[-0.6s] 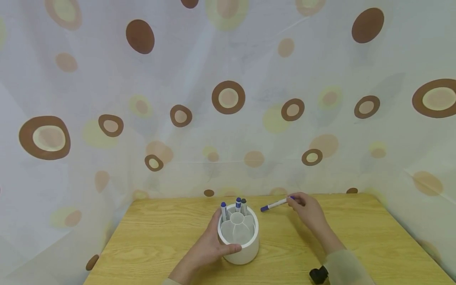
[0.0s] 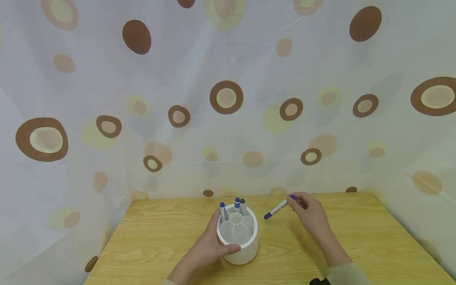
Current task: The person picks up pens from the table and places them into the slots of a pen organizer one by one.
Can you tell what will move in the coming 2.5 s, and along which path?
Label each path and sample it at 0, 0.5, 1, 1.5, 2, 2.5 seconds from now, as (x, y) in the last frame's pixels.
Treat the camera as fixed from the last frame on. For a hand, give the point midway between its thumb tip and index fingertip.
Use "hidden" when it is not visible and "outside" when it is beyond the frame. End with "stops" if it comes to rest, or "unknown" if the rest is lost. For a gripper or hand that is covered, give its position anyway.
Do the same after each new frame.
white marker pen with blue ends: (279, 207) (279, 206) (277, 207) (269, 211) (261, 217) (257, 221)
right hand: (290, 195) (289, 193) (288, 193) (280, 198) (270, 202) (264, 206)

